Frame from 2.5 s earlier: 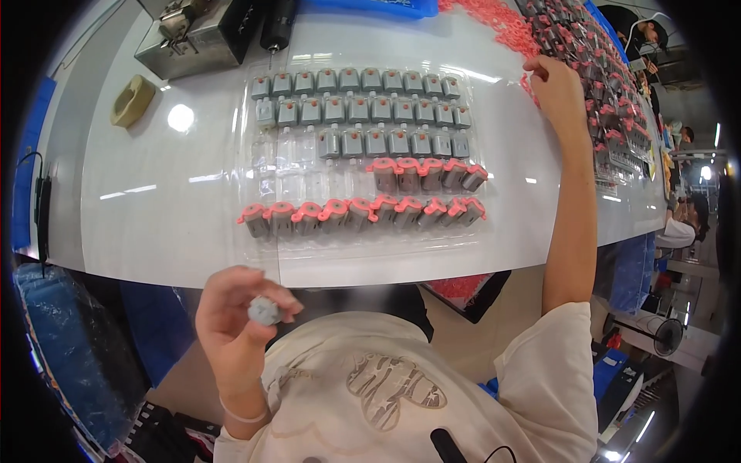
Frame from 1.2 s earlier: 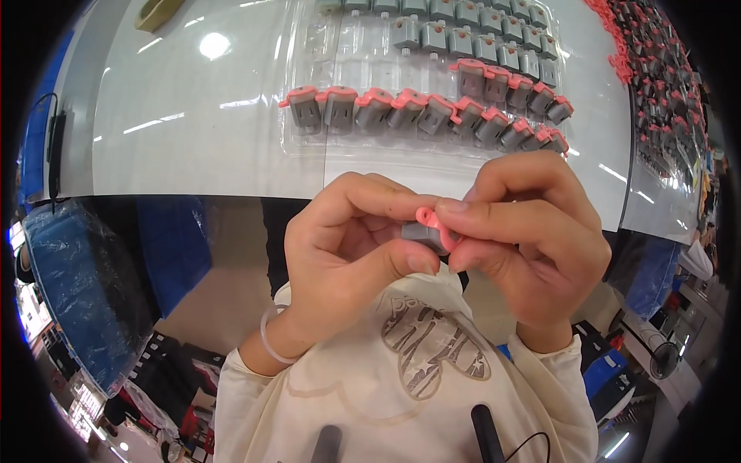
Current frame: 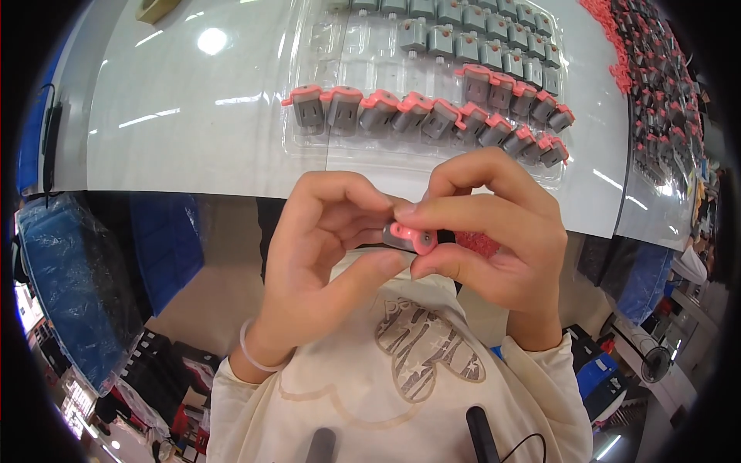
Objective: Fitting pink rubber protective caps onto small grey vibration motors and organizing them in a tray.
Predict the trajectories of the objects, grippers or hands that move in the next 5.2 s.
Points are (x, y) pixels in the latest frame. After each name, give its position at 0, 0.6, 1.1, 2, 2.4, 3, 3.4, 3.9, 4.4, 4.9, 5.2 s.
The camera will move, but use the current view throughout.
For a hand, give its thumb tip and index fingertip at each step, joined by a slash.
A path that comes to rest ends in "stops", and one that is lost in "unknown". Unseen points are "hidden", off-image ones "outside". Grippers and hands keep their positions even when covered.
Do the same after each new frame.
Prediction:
small grey motor: (402, 237) (454, 88) (446, 84) stops
small grey motor: (413, 36) (413, 36) (413, 36) (413, 34) (340, 51) (434, 216) (419, 230) (442, 270) (444, 269) (454, 146) (422, 80)
pink rubber cap: (416, 237) (447, 70) (442, 68) (448, 64) stops
pink rubber cap: hidden hidden hidden (609, 62) (605, 63) (492, 226) (439, 240) (460, 269) (455, 262) (474, 134) (417, 64)
left hand: (397, 266)/(370, 198) (244, 221)/(224, 171) (418, 25)/(411, 8) (405, 44)/(389, 25) (351, 61)/(352, 37) (425, 238)/(439, 176) (423, 251)/(421, 195) (450, 294)/(439, 253) (473, 301)/(440, 244) (366, 220)/(340, 131) (248, 39)/(286, 17)
right hand: (412, 275)/(411, 208) (468, 86)/(467, 69) (477, 91)/(477, 73) (609, 66)/(613, 63) (605, 68)/(610, 68) (519, 223)/(518, 197) (458, 237)/(463, 219) (455, 317)/(472, 262) (453, 314)/(462, 264) (464, 176)/(464, 106) (437, 77)/(442, 58)

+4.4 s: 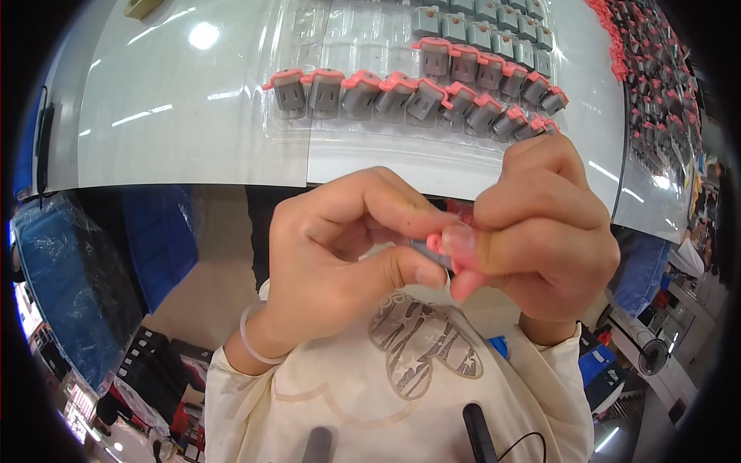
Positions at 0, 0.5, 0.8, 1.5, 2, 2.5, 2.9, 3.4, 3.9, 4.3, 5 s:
small grey motor: (431, 252) (436, 119) (407, 61) stops
small grey motor: (426, 22) (426, 22) (428, 22) (431, 23) outside (372, 194) (408, 215) (430, 263) (399, 222) (334, 19) (373, 45)
pink rubber cap: (441, 244) (456, 104) (402, 44) (403, 39) stops
pink rubber cap: hidden hidden hidden hidden (619, 70) (608, 101) (457, 225) (452, 269) (412, 207) outside (373, 19)
left hand: (461, 287)/(425, 226) (339, 196)/(318, 109) (222, 20)/outside (393, 19)/(423, 7) outside (331, 217)/(361, 134) (404, 238)/(390, 165) (455, 280)/(386, 223) (428, 261)/(383, 141) (154, 236)/(212, 112) outside
right hand: (442, 301)/(450, 248) (449, 152)/(446, 78) (423, 58)/(428, 38) (643, 124)/(641, 107) (619, 76)/(616, 62) (603, 101)/(593, 75) (433, 257)/(434, 209) (447, 289)/(444, 248) (423, 269)/(419, 212) (399, 25)/outside (412, 51)/(400, 37)

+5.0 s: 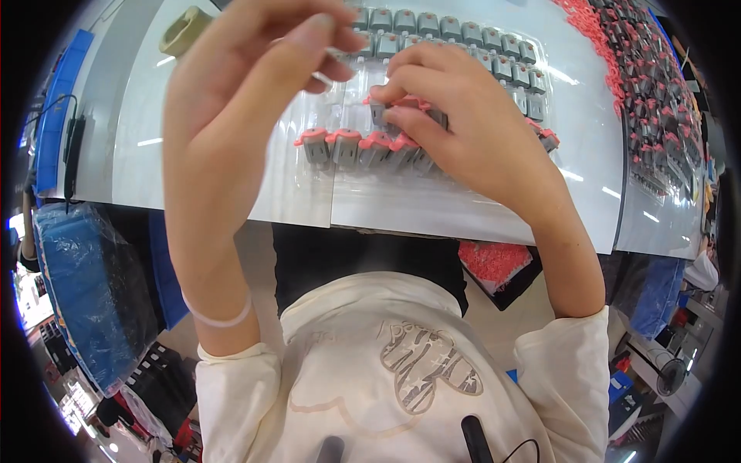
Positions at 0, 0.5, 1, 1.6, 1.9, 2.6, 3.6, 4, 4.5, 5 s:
small grey motor: (453, 85) (453, 85) (450, 79) (446, 76) (457, 57) (454, 186) (449, 276) (462, 285) (417, 239) (351, 116)
pink rubber cap: hidden hidden hidden (600, 128) (604, 133) (524, 212) (456, 270) (468, 280) (437, 239) (343, 102)
left hand: (306, 25)/(334, 18) (449, 84)/(450, 68) (464, 91)/(443, 67) (460, 87)/(417, 81) (465, 71)/(434, 71) (469, 207)/(466, 176) (446, 283)/(462, 249) (459, 271)/(474, 254) (425, 255)/(413, 182) (288, 205)/(263, 146)
right hand: (415, 109)/(405, 97) (634, 130)/(630, 114) (603, 121)/(605, 113) (607, 135)/(602, 122) (612, 140)/(608, 126) (546, 213)/(546, 197) (470, 301)/(465, 265) (492, 308)/(483, 292) (433, 290)/(434, 216) (351, 96)/(360, 81)

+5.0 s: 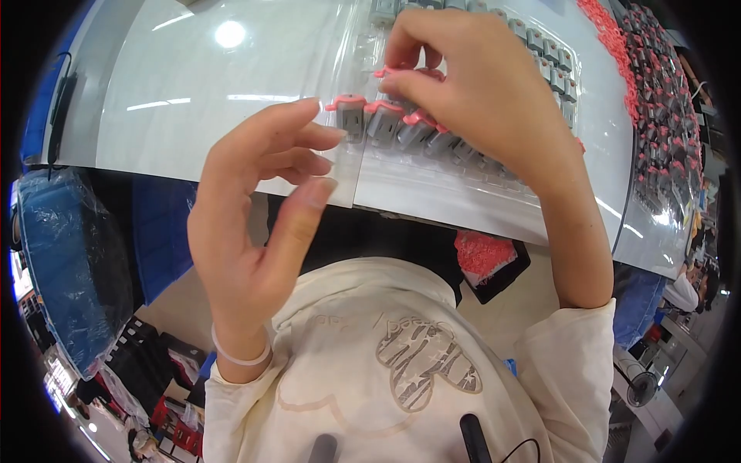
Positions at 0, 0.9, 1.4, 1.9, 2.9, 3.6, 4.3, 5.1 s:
small grey motor: (520, 88) (521, 87) (527, 62) (424, 227) (435, 255) (445, 273) (392, 50) (374, 68)
pink rubber cap: hidden hidden hidden (606, 94) (458, 257) (471, 284) (396, 29) (375, 52)
left hand: (325, 179)/(302, 105) (526, 99)/(520, 74) (529, 85)/(534, 52) (430, 237)/(436, 185) (441, 285)/(437, 223) (475, 305)/(410, 256) (285, 199)/(287, 144) (475, 55)/(535, 46)
right hand: (401, 68)/(410, 55) (637, 124)/(635, 114) (621, 91)/(619, 86) (611, 115)/(611, 101) (441, 292)/(461, 233) (462, 309)/(455, 264) (416, 47)/(412, 37) (609, 155)/(617, 103)

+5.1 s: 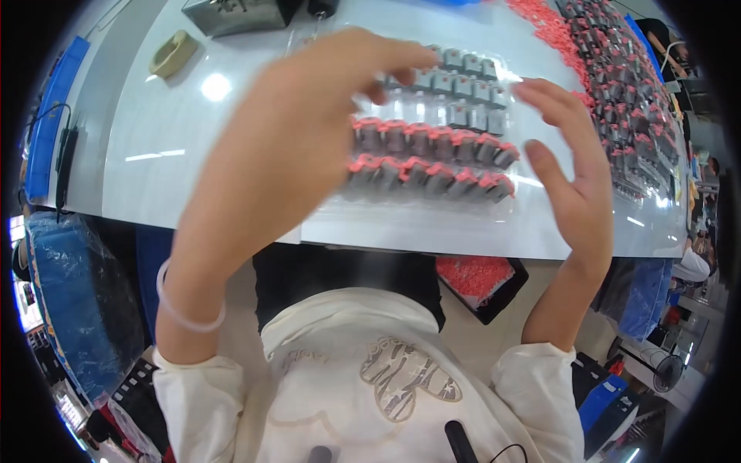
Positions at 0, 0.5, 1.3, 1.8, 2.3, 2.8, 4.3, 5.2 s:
small grey motor: (459, 115) (455, 115) (400, 177) (399, 250) (394, 274) (375, 266) (294, 100) (294, 100)
small grey motor: (478, 118) (478, 118) (478, 118) (478, 118) (478, 118) (478, 118) hidden (394, 69)
pink rubber cap: hidden hidden (553, 133) (415, 245) (411, 282) (388, 263) (295, 87) (295, 87)
left hand: (353, 101)/(412, 70) (438, 106)/(448, 99) (423, 199)/(416, 138) (407, 269)/(396, 218) (416, 292)/(361, 231) (395, 294)/(348, 247) (469, 113)/(475, 102) (419, 70)/(403, 45)
right hand: (534, 148)/(530, 92) (607, 149)/(607, 129) (557, 132)/(554, 107) (423, 259)/(426, 231) (408, 301)/(412, 272) (389, 295)/(390, 252) (584, 156)/(576, 130) (571, 94)/(576, 92)

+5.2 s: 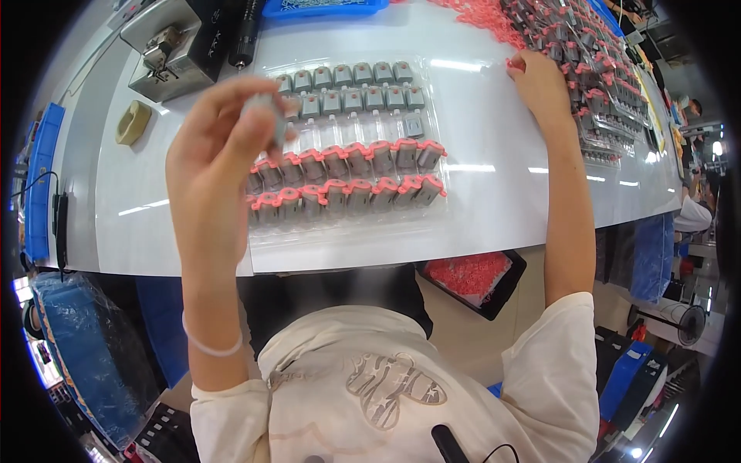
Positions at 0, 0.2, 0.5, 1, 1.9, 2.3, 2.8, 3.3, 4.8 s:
small grey motor: (265, 117) (247, 216) (310, 312) (305, 278) (313, 286) (313, 278) (294, 302) (297, 290) (222, 164)
pink rubber cap: (514, 64) (506, 61) (497, 96) (480, 246) (338, 287) (323, 271) (321, 301) (317, 286) (223, 153)
left hand: (281, 112)/(273, 90) (268, 225)/(258, 193) (299, 317)/(323, 285) (317, 301)/(314, 252) (325, 302)/(314, 263) (323, 294)/(300, 272) (321, 313)/(276, 297) (331, 296)/(284, 293) (254, 232)/(263, 221)
right hand: (514, 69)/(519, 66) (507, 70)/(513, 68) (502, 114)/(504, 100) (480, 256)/(489, 242) (351, 294)/(352, 277) (337, 283)/(346, 254) (334, 339)/(336, 295) (332, 329)/(331, 281) (326, 107)/(307, 97)

